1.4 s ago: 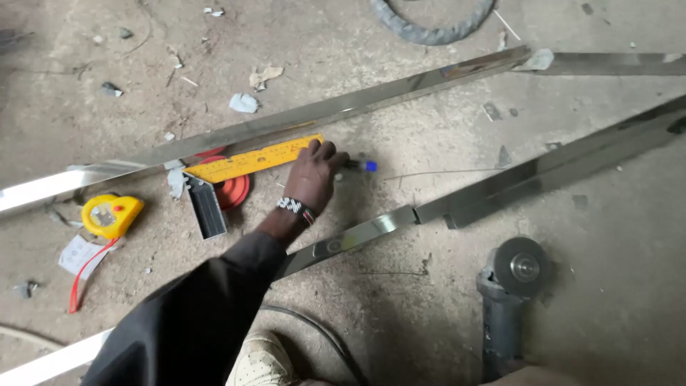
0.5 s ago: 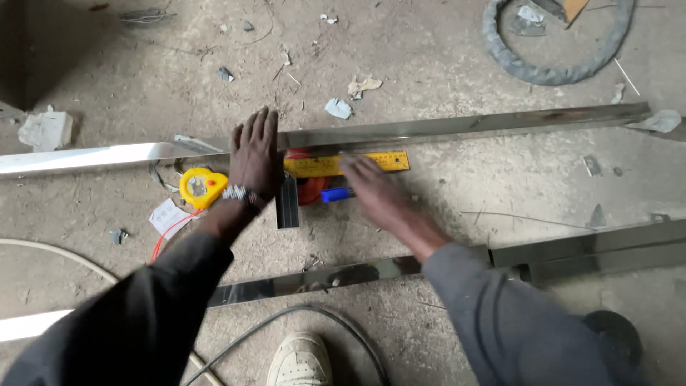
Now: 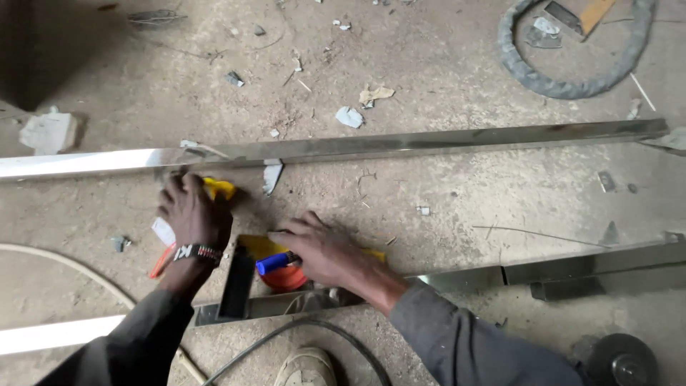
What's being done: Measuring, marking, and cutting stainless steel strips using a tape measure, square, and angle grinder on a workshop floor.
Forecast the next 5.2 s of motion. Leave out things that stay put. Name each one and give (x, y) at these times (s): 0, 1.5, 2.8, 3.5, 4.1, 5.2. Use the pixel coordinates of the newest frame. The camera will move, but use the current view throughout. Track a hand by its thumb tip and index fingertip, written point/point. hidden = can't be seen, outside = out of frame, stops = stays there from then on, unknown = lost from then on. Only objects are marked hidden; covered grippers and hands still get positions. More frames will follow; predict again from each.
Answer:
blue and black marker pen: (279, 262) (478, 213) outside outside (663, 262) outside
yellow tape measure with orange strap: (214, 191) (407, 225) (645, 215) outside (626, 278) (447, 317)
yellow try square with black handle: (289, 249) (317, 228) stops
red round grinder disc: (285, 272) (321, 276) stops
long polished steel square tube: (343, 297) (343, 297) (459, 252) (459, 270) (447, 236) (432, 228)
long steel square tube with blue patch: (332, 148) (442, 196) (435, 110) stops
left hand: (229, 195)/(199, 179) (387, 208)/(373, 200) (441, 224)/(445, 191) (309, 175)/(323, 150) (465, 242)/(485, 227) (451, 283)/(455, 292)
right hand: (305, 256)/(278, 237) (472, 228)/(465, 214) (676, 209)/(654, 179) outside (647, 220)/(597, 200) outside

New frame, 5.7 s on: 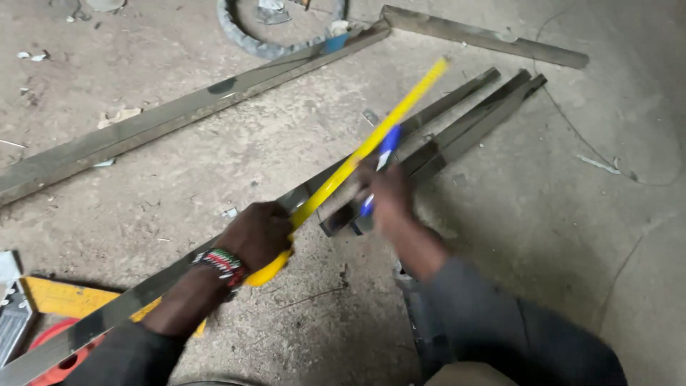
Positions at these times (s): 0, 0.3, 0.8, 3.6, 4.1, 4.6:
blue and black marker pen: (381, 169) (419, 137) (428, 129) (360, 197) (236, 175) (241, 193)
yellow tape measure with orange strap: (268, 261) (178, 304) (165, 308) (50, 342) (29, 346) (24, 352)
left hand: (285, 239)/(283, 240) (224, 265)/(219, 269) (203, 272)/(214, 286) (108, 294)/(93, 306) (77, 318)/(81, 327) (66, 336)/(77, 340)
right hand: (370, 160)/(369, 164) (412, 128)/(410, 134) (419, 126)/(421, 134) (357, 200)/(342, 162) (222, 186)/(217, 165) (217, 210)/(223, 211)

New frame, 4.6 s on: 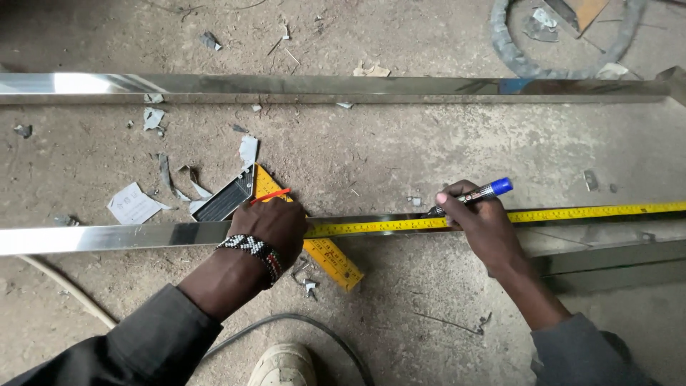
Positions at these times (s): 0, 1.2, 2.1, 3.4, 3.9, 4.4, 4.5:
blue and black marker pen: (468, 197) (447, 207) (443, 203) (458, 186) (465, 204) (477, 215) (477, 216)
blue marker cap: hidden hidden hidden hidden hidden (478, 372) (321, 154)
yellow tape measure with orange strap: (284, 238) (284, 240) (308, 273) (254, 173) (208, 177) stops
long polished steel square tube: (354, 226) (354, 226) (354, 226) (354, 226) (347, 218) (341, 221) (340, 220)
left hand: (290, 236)/(288, 241) (287, 234)/(289, 243) (379, 239)/(338, 232) (283, 148)/(278, 132) unknown
right hand: (438, 200)/(438, 202) (423, 215)/(421, 215) (454, 208)/(440, 177) (445, 174)/(435, 160) (454, 188)/(438, 185) (462, 205)/(445, 202) (461, 205)/(444, 201)

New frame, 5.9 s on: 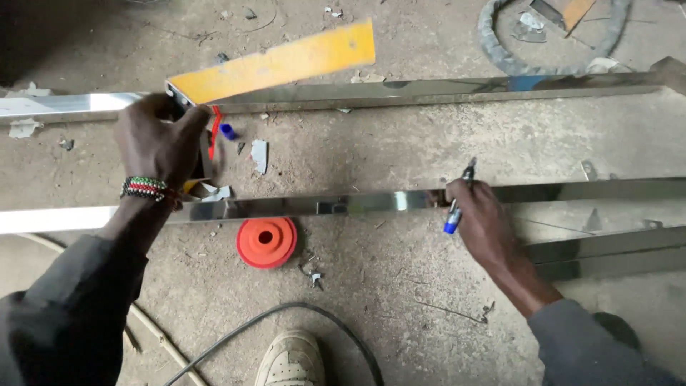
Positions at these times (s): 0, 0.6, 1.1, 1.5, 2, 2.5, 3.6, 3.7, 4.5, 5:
blue and black marker pen: (461, 196) (500, 214) (482, 205) (534, 204) (545, 200) (545, 203) (483, 211) (486, 191) (478, 185) (482, 199)
yellow try square with black handle: (241, 75) (475, 200) (378, 160) (385, 169) (434, 179) (417, 169) (421, 173) (418, 173) (420, 174) (423, 178)
red round grinder disc: (266, 241) (266, 241) (266, 241) (266, 241) (266, 241) (266, 241) (266, 241) (266, 241) (266, 187) (274, 151)
long polished steel square tube: (359, 203) (390, 192) (426, 191) (427, 190) (426, 196) (421, 197) (416, 197) (416, 198) (424, 201) (425, 202)
left hand: (202, 110)/(188, 124) (429, 252)/(427, 281) (394, 219)/(386, 197) (392, 237)/(399, 205) (390, 233)/(419, 212) (393, 227)/(414, 208) (393, 231)/(421, 205) (392, 232)/(418, 208) (391, 236)/(412, 210) (397, 234)/(416, 209)
right hand: (459, 198)/(448, 194) (484, 196)/(484, 193) (473, 185)/(482, 186) (524, 183)/(533, 182) (536, 180)/(541, 178) (532, 182)/(534, 181) (468, 211)/(464, 198) (471, 205)/(463, 184) (458, 213)/(467, 195) (470, 199)/(468, 189)

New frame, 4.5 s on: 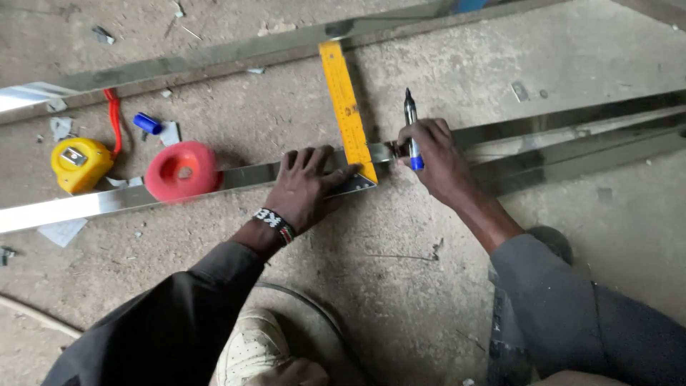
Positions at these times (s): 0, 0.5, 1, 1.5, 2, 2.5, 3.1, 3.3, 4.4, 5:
blue and black marker pen: (413, 130) (415, 143) (410, 163) (414, 141) (420, 112) (405, 144) (430, 136) (411, 128) (413, 119) (432, 125)
yellow try square with black handle: (350, 128) (353, 131) (353, 131) (342, 145) (344, 131) (349, 129) (348, 131) (349, 135) (327, 129) (347, 128)
red round grinder disc: (182, 172) (169, 126) stops
long polished steel square tube: (359, 155) (361, 157) (359, 158) (356, 178) (356, 156) (357, 157) (359, 158) (357, 163) (355, 161) (356, 152)
left hand: (337, 198)/(352, 167) (341, 195)/(356, 166) (341, 196)/(356, 167) (330, 218)/(344, 198) (332, 198)/(350, 168) (344, 195)/(356, 164) (341, 197)/(356, 166) (340, 204)/(354, 173) (336, 198)/(347, 168) (322, 199)/(350, 167)
right hand: (399, 163)/(403, 142) (403, 145)/(400, 135) (396, 163)/(393, 158) (406, 179)/(407, 157) (404, 156)/(407, 124) (400, 150)/(393, 139) (414, 138)/(406, 118) (411, 163)/(404, 146) (403, 164)/(401, 133) (431, 122)/(420, 110)

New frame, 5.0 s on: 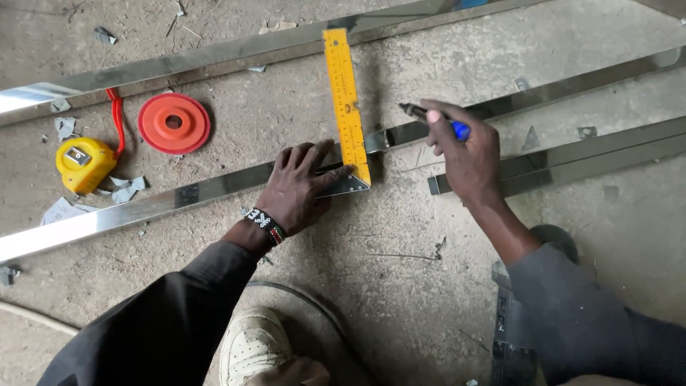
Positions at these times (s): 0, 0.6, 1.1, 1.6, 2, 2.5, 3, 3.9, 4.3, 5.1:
blue and black marker pen: (435, 120) (395, 143) (406, 146) (384, 152) (396, 158) (366, 120) (352, 141) (340, 151) (307, 160) (305, 70)
blue marker cap: hidden hidden hidden hidden hidden hidden hidden hidden (219, 139) (262, 75)
yellow try square with black handle: (349, 124) (342, 122) (340, 122) (338, 123) (341, 123) (254, 76) (216, 73) stops
red round grinder disc: (174, 123) (174, 123) (174, 123) (174, 123) (174, 123) (174, 123) (174, 123) (210, 139) (198, 131) hidden
long polished steel square tube: (359, 147) (357, 145) (354, 146) (354, 146) (356, 147) (298, 163) stops
left hand: (326, 196)/(353, 164) (329, 191)/(350, 158) (327, 192)/(350, 159) (328, 192)/(349, 160) (329, 192)/(350, 160) (273, 152)/(262, 105) (237, 132)/(227, 122) (177, 154)/(177, 131) (203, 126)/(190, 108) (254, 75)/(252, 79)
right hand: (434, 117)/(423, 105) (388, 148)/(385, 132) (399, 137)/(409, 150) (377, 154)/(378, 142) (390, 157)/(394, 157) (379, 141)/(369, 133) (358, 153)/(349, 149) (352, 166)/(349, 155) (322, 177)/(315, 157) (378, 107)/(385, 98)

